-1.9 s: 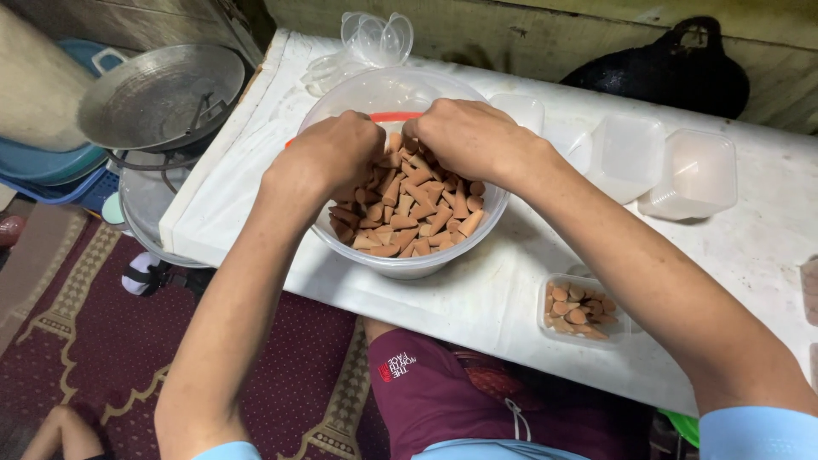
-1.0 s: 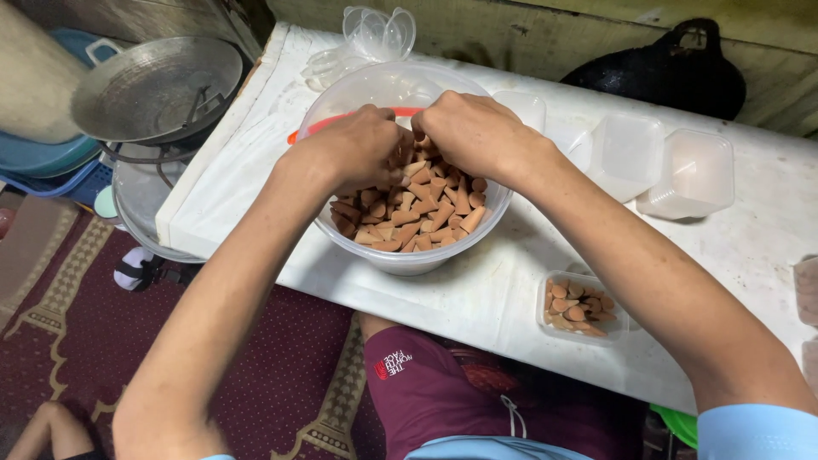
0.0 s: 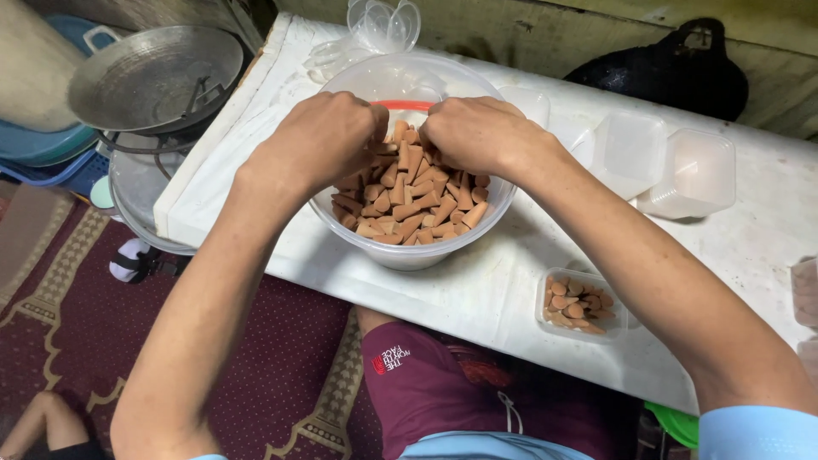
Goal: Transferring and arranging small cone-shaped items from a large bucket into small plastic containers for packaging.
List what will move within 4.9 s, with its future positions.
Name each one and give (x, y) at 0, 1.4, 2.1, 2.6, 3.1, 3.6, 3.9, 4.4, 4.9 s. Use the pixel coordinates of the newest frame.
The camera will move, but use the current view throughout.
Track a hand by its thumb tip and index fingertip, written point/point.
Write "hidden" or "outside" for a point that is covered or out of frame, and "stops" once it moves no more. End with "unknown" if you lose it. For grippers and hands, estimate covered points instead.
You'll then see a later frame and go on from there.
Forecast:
brown incense cone: hidden (480, 165) (658, 303) (634, 322) (616, 319) (613, 318) (612, 319) (620, 315) (634, 313)
brown incense cone: hidden (423, 162) (621, 296) hidden hidden hidden hidden hidden hidden
left hand: (360, 160)/(370, 134) (416, 176)/(423, 154) (632, 297)/(634, 285) (607, 318)/(610, 311) (595, 317)/(599, 307) (589, 313)/(593, 306) (589, 309)/(592, 303) (589, 311)/(602, 303) (593, 315)/(604, 309)
right hand: (454, 152)/(447, 151) (487, 176)/(475, 160) (662, 320)/(651, 287) (633, 331)/(631, 320) (620, 326)/(619, 316) (621, 329)/(613, 315) (620, 324)/(617, 321) (629, 323)/(626, 319) (634, 321)/(639, 315)

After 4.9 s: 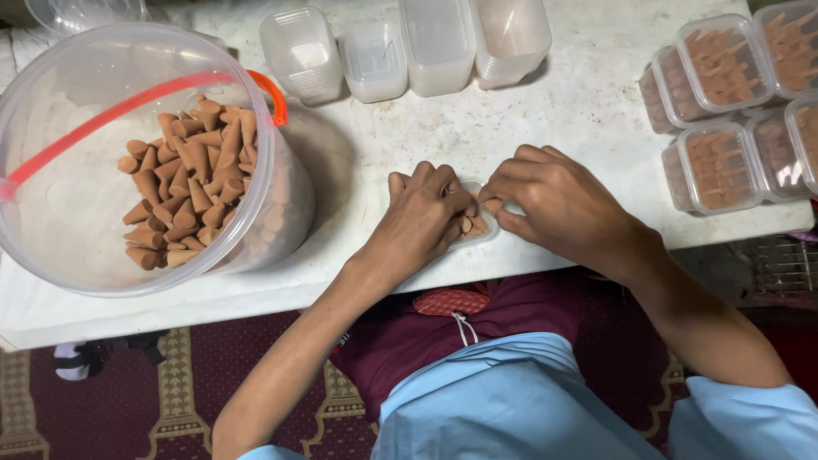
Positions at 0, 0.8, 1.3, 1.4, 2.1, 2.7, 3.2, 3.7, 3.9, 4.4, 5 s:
brown incense cone: (492, 206) (513, 197) (502, 211) (498, 212) (483, 214) (479, 214) (478, 211) hidden hidden hidden hidden
left hand: (459, 224)/(466, 214) (481, 226)/(480, 206) (473, 217)/(465, 207) (474, 216)/(464, 205) (462, 224)/(456, 214) (465, 226)/(459, 219) (465, 224)/(459, 217) (453, 214)/(453, 208) (434, 221)/(437, 214) (440, 223)/(440, 212) (447, 227)/(443, 223)
right hand: (494, 214)/(497, 205) (514, 200)/(514, 196) (503, 213)/(504, 207) (498, 218)/(499, 210) (487, 216)/(487, 213) (485, 217)/(493, 220) (484, 216)/(491, 217) (486, 213)/(490, 213) (477, 216)/(484, 214) (475, 215)/(474, 211) (474, 216)/(475, 216)

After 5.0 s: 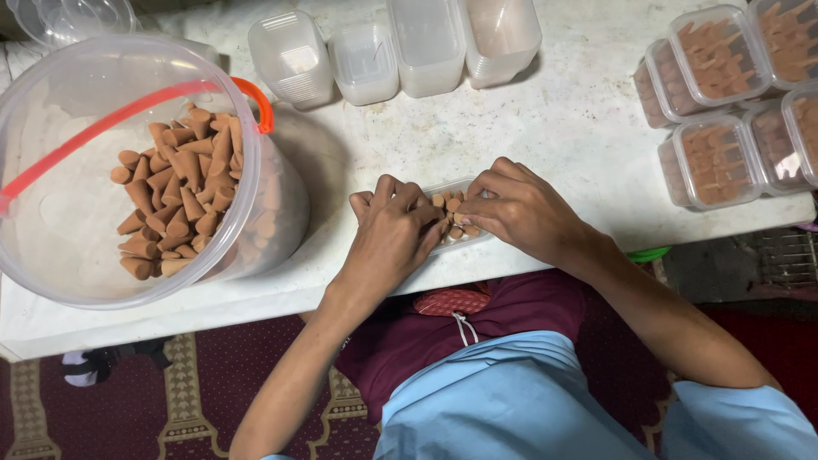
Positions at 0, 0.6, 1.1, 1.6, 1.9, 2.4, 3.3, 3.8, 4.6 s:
left hand: (441, 229)/(436, 225) (438, 230)/(436, 219) (441, 224)/(440, 217) (442, 224)/(446, 224) (443, 227)/(450, 226) (444, 230)/(450, 225) (466, 215)/(452, 212) stops
right hand: (468, 217)/(469, 217) (466, 222)/(469, 211) (465, 223)/(474, 217) (478, 217)/(482, 218) (481, 216)/(476, 210) (475, 207)/(474, 214) (483, 214)/(489, 201) stops

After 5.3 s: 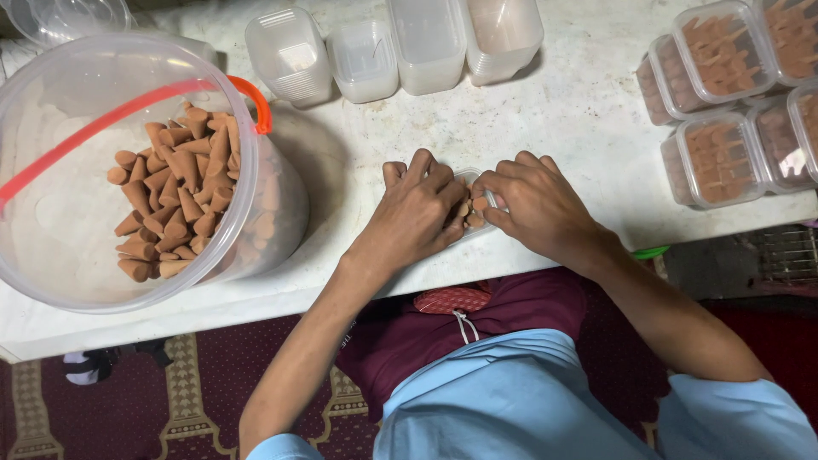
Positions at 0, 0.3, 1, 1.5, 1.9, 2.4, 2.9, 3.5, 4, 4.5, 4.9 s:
small clear plastic container of cones: (463, 206) (462, 205) (451, 210) (447, 211) (443, 211) (446, 210) (443, 211) (451, 210) stops
left hand: (459, 219)/(454, 203) (456, 222)/(456, 210) (434, 229)/(425, 227) (424, 220)/(420, 212) (432, 227)/(420, 226) (433, 228)/(421, 226) (431, 231)/(423, 223) (410, 282)/(409, 260) (47, 224)/(66, 223) (203, 265)/(208, 247) (23, 219)/(5, 229)
right hand: (491, 210)/(484, 197) (490, 211)/(481, 195) (472, 203)/(470, 196) (462, 208)/(465, 199) (446, 218)/(460, 215) (457, 222)/(459, 218) (458, 225)/(457, 216) (455, 188)/(453, 179) (135, 207)/(143, 180) (210, 209)/(221, 182) (198, 213)/(189, 208)

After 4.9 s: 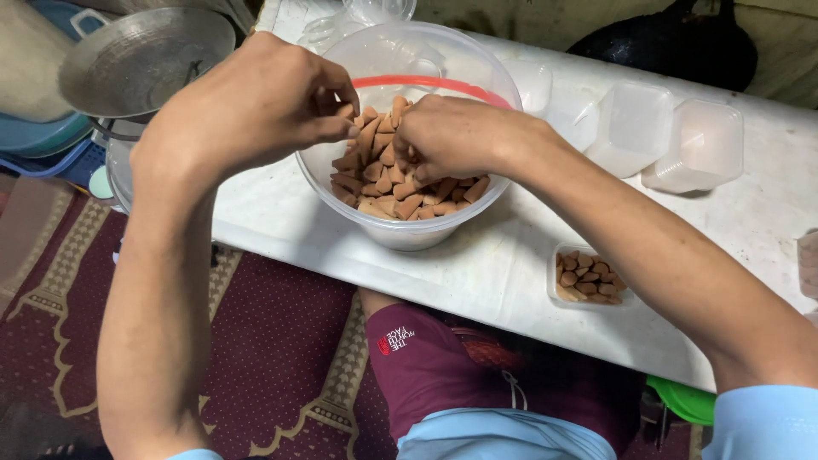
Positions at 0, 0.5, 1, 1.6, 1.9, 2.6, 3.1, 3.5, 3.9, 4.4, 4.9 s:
small clear plastic container of cones: (589, 277) (589, 277) (589, 277) (589, 277) (589, 277) (592, 275) (591, 274) (588, 273) (582, 274) (570, 272) (565, 272)
brown incense cone: (345, 114) (341, 133) (477, 191) (595, 289) hidden hidden hidden hidden hidden hidden hidden
brown incense cone: hidden (389, 154) (545, 176) (630, 295) (612, 298) (613, 297) (614, 295) hidden hidden hidden hidden
left hand: (346, 124)/(330, 125) (336, 152)/(329, 132) (478, 204)/(504, 168) (587, 293)/(590, 284) (588, 294)/(587, 287) (591, 295)/(584, 288) (583, 299)/(583, 290) (581, 295)/(585, 290) (569, 292)/(577, 286) (557, 288)/(560, 279) (556, 283)/(549, 279)
right hand: (422, 179)/(412, 172) (424, 154)/(364, 169) (552, 183)/(537, 160) (630, 307)/(630, 296) (604, 308)/(603, 295) (610, 301)/(613, 294) (607, 299)/(615, 295) (596, 299)/(599, 292) (600, 292)/(603, 284) (582, 297)/(586, 289) (576, 292)/(581, 291)

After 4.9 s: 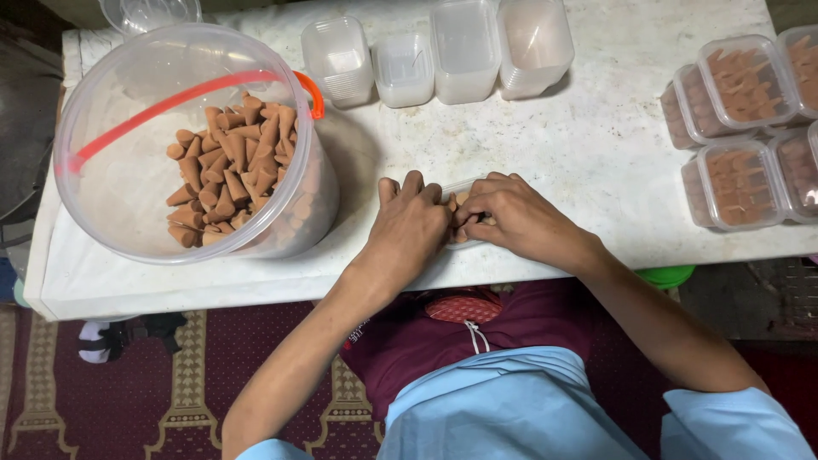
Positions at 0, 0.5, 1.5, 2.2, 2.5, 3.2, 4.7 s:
small clear plastic container of cones: (460, 215) (462, 215) (476, 210) (480, 213) (477, 212) (468, 211) (468, 213)
left hand: (444, 231)/(438, 229) (452, 237)/(448, 223) (476, 227)/(465, 221) (471, 230)/(470, 218) (471, 231)/(468, 220) (469, 232)/(473, 213) (446, 236)/(448, 226)
right hand: (460, 234)/(467, 230) (462, 233)/(468, 227) (502, 222)/(510, 219) (492, 227)/(496, 214) (488, 221)/(494, 219) (484, 224)/(491, 225) (493, 209)/(484, 206)

